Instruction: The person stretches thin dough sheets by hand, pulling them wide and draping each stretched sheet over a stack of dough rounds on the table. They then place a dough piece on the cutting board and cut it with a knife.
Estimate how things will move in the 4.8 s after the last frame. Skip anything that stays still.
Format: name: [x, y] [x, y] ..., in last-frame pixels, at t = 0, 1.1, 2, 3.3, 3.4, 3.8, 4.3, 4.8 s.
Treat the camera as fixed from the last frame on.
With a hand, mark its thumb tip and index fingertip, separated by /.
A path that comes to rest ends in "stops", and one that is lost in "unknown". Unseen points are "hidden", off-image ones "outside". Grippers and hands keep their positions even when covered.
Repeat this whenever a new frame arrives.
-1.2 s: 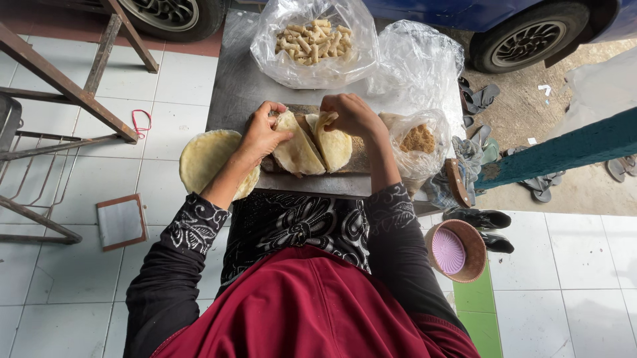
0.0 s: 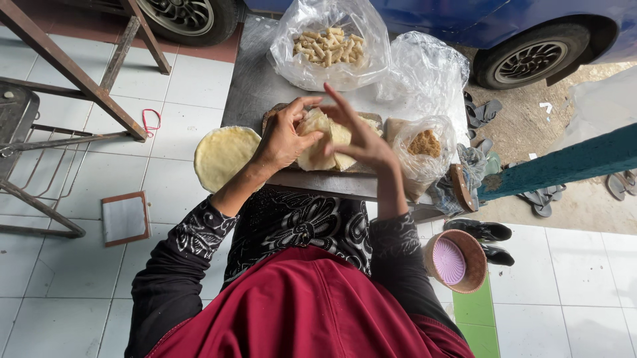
half-round stack of dough sheets: [341, 142] [343, 140] [342, 140] [340, 141] [334, 145] [327, 147] [320, 146] [319, 146]
left hand: [320, 135]/[320, 98] [351, 158]/[333, 143] [347, 157]/[330, 149] [347, 182]/[314, 136] [338, 186]/[287, 131] [314, 161]/[316, 147] [308, 138]/[302, 127] [298, 137]/[287, 124]
right hand: [326, 155]/[331, 89] [330, 119]/[326, 104] [321, 132]/[321, 113] [353, 137]/[335, 108] [351, 139]/[335, 120] [344, 137]/[347, 106] [337, 135]/[343, 125] [345, 132]/[345, 127]

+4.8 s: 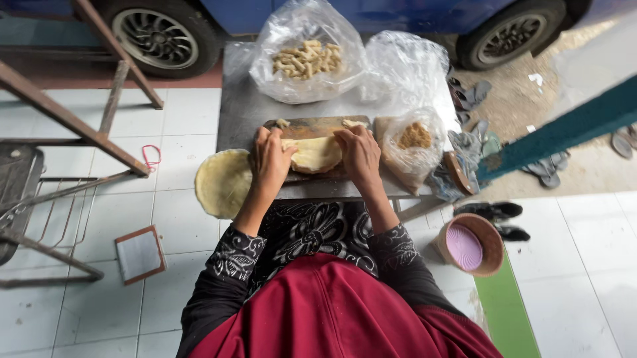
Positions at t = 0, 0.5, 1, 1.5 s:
knife with wooden handle: [458, 173] [442, 165] [476, 134] [337, 161]
left hand: [294, 150]/[281, 139] [299, 156]/[302, 152] [294, 161]/[292, 150] [268, 145]/[263, 141]
right hand: [338, 137]/[337, 133] [445, 173]/[447, 146] [473, 161]/[475, 148] [358, 202]/[359, 177]

